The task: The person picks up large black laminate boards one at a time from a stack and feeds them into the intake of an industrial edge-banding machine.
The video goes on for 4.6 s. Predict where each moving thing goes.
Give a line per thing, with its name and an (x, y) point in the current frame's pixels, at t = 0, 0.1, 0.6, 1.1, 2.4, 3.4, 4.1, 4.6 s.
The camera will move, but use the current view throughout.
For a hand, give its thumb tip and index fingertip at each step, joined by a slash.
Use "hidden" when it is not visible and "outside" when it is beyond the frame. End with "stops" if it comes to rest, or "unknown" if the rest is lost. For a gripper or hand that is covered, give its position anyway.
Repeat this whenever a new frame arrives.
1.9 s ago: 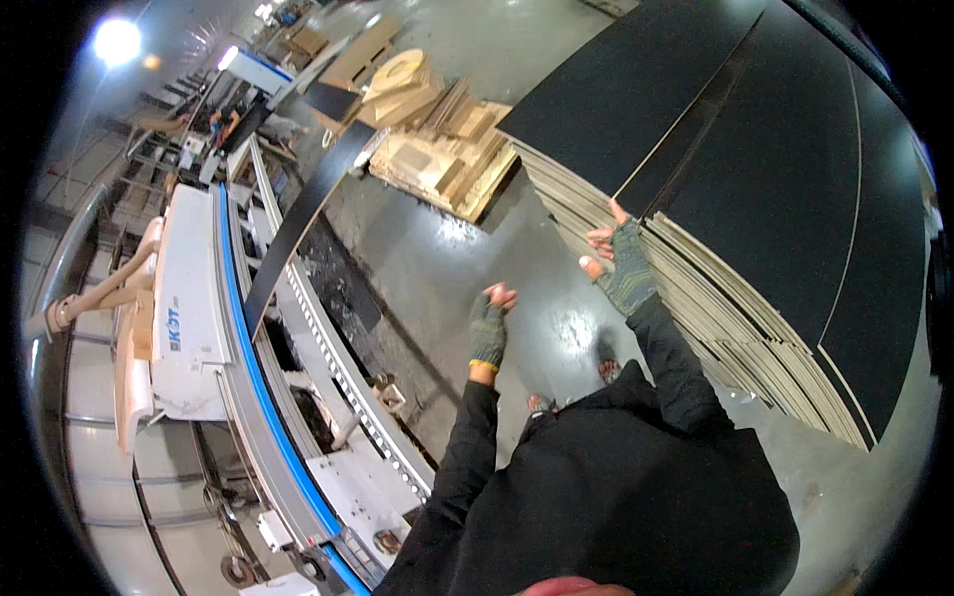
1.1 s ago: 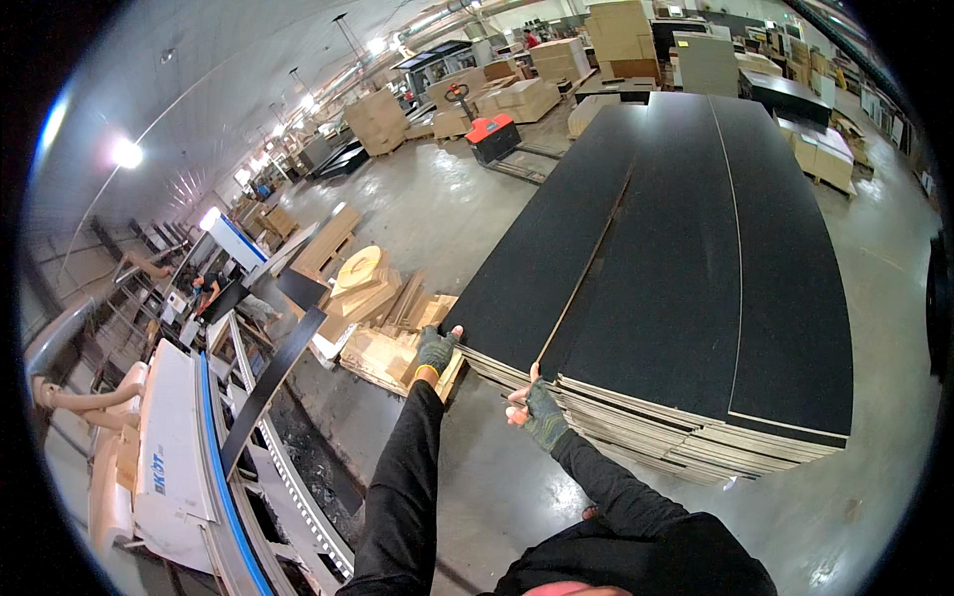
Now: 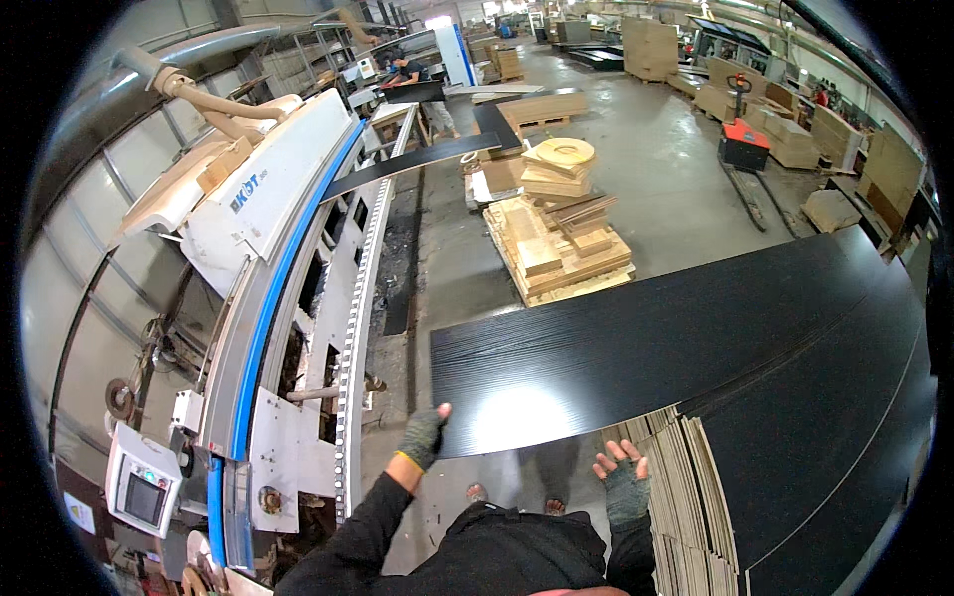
long black laminate board: (656, 340) (617, 352) (535, 409) (459, 443) (403, 515) (410, 498) (417, 456) (426, 293)
left hand: (445, 406)/(449, 413) (399, 418)/(403, 425) (255, 497)/(281, 492) (307, 524)/(324, 507) (271, 540)/(282, 547) (260, 515)/(270, 528) (261, 464)/(280, 477) (356, 497)/(338, 491)
right hand: (646, 459)/(624, 443) (648, 455)/(624, 440) (617, 439)/(596, 425) (536, 470)/(525, 460) (507, 550)/(535, 549) (520, 528)/(520, 536) (477, 469)/(473, 471) (422, 548)/(432, 523)

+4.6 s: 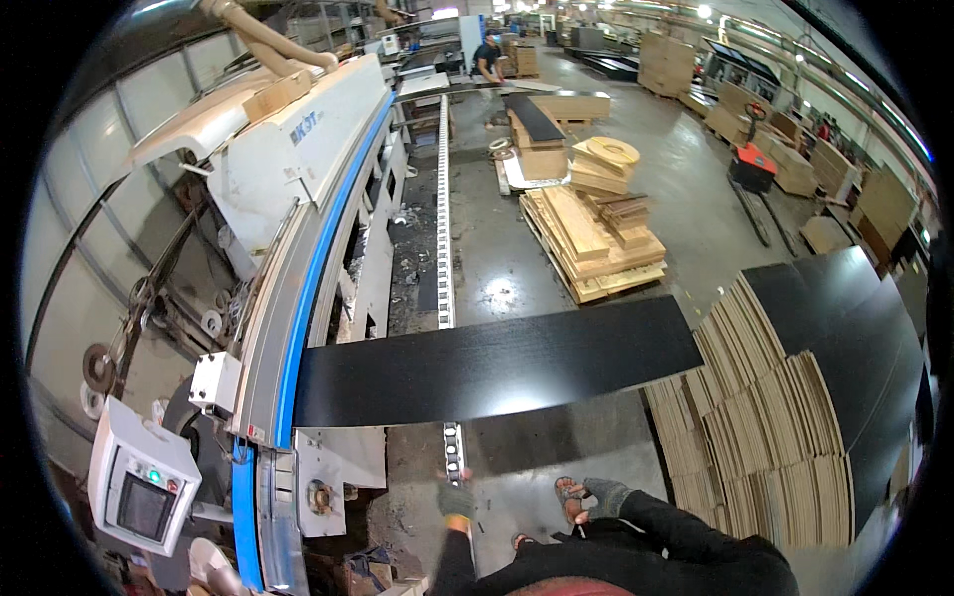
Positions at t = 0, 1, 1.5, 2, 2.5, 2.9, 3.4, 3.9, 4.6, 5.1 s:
long black laminate board: (805, 294) (805, 294) (805, 294) (805, 294) (813, 291) (810, 290) (777, 290) (748, 302) (737, 323) (696, 368)
left hand: (468, 478)/(438, 473) (482, 500)/(448, 492) (560, 436)/(537, 436) (730, 317)/(729, 330) (726, 264)/(725, 281) (723, 264)/(718, 269) (634, 292)/(640, 295) (651, 373)/(651, 365) (592, 407)/(591, 394) (447, 509)/(450, 494)
right hand: (580, 518)/(578, 492) (708, 381)/(721, 349) (753, 346)/(775, 328) (753, 303)/(761, 293) (733, 425)/(725, 422) (757, 361)/(745, 357) (735, 337)/(716, 350) (704, 362)/(684, 369) (736, 369)/(716, 369) (753, 382)/(735, 379)

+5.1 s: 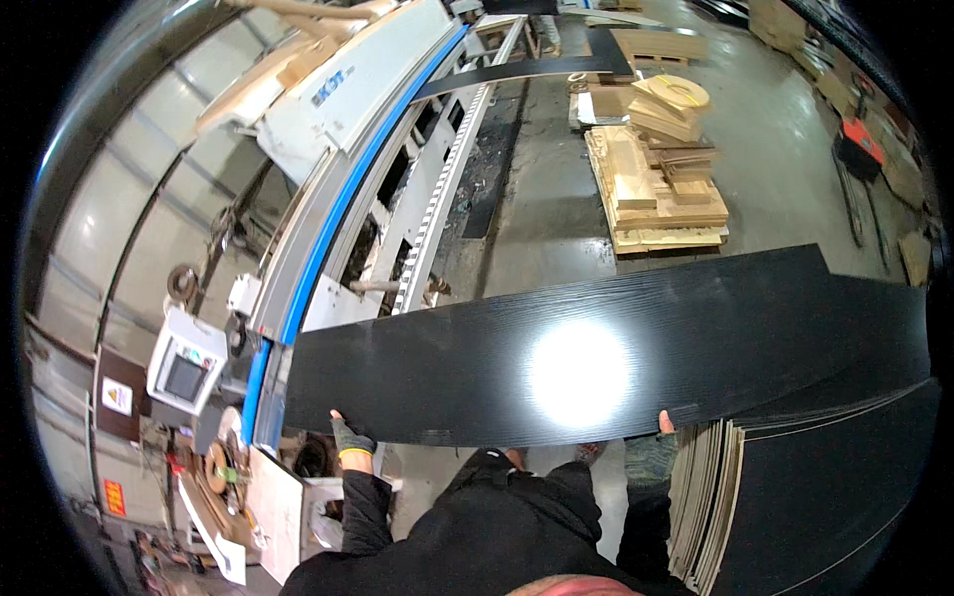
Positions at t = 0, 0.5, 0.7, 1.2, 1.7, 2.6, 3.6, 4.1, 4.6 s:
long black laminate board: (574, 362) (455, 391) (433, 406) (420, 408) (416, 430) (422, 390) (499, 101) stops
left hand: (334, 407)/(350, 399) (318, 435)/(325, 436) (309, 435)/(320, 436) (301, 421)/(312, 423) (305, 421)/(312, 426) (304, 383)/(308, 398) (408, 398)/(396, 390) (402, 398)/(389, 393) (397, 396)/(384, 390)
right hand: (660, 412)/(650, 395) (536, 442)/(536, 417) (497, 456)/(500, 432) (454, 476)/(457, 464) (481, 488)/(488, 490) (487, 443)/(487, 447) (512, 475)/(524, 474) (541, 492)/(557, 495) (589, 408)/(609, 400)

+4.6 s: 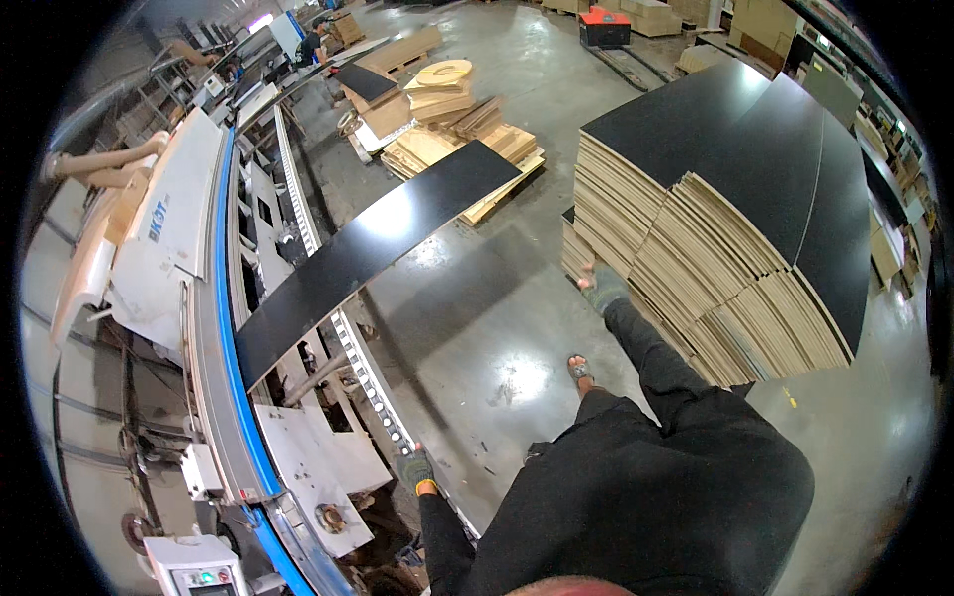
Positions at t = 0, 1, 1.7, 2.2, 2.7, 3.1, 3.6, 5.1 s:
long black laminate board: (674, 119) (674, 119) (674, 45) (670, 60) (644, 94) (580, 155) (476, 256) (541, 254)
left hand: (420, 444)/(402, 454) (558, 191)/(563, 199) (573, 136)/(571, 145) (560, 197)/(562, 203) (539, 265)/(539, 271) (448, 377)/(456, 371) (431, 405)/(450, 379) (415, 515)/(419, 498)
right hand: (582, 283)/(588, 267) (599, 165)/(602, 144) (628, 184)/(627, 189) (624, 211)/(615, 220) (579, 260)/(567, 272) (623, 236)/(589, 243) (542, 306)/(537, 316) (637, 212)/(616, 221)

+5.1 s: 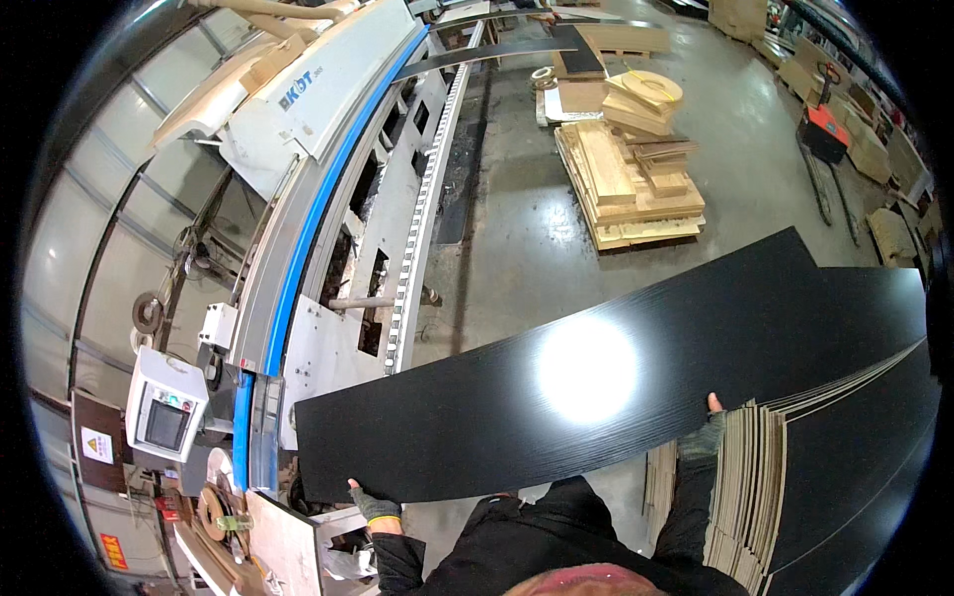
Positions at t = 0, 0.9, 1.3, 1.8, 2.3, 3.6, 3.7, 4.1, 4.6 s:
long black laminate board: (581, 390) (190, 555) (174, 544) (183, 492) (187, 458) (282, 310) (298, 303) stops
left hand: (348, 479)/(365, 466) (294, 529)/(303, 517) (300, 491)/(313, 489) (294, 454)/(306, 454) (292, 448)/(299, 453) (337, 391)/(350, 397) (381, 417)/(391, 422) (405, 482)/(391, 475) (405, 481)/(385, 473)
right hand: (716, 395)/(694, 383) (539, 505)/(530, 490) (555, 519)/(555, 502) (530, 505)/(529, 491) (539, 499)/(538, 494) (504, 372)/(500, 376) (505, 379)/(502, 382) (515, 397)/(512, 396) (529, 372)/(523, 374)

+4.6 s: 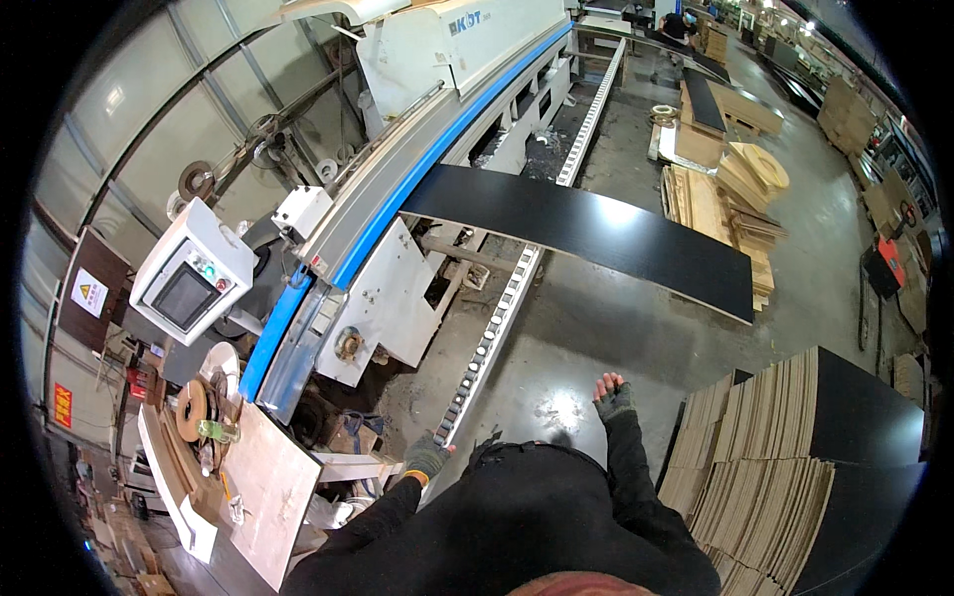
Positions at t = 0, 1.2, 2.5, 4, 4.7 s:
long black laminate board: (865, 507) (865, 507) (865, 507) (852, 527) (832, 533)
left hand: (452, 448)/(429, 433) (454, 443)/(434, 435) (453, 434)/(434, 421) (807, 546)/(791, 551) (788, 511)/(779, 528)
right hand: (620, 376)/(613, 377) (609, 444)/(603, 448) (622, 500)/(630, 497) (702, 535)/(703, 524) (793, 533)/(822, 521)

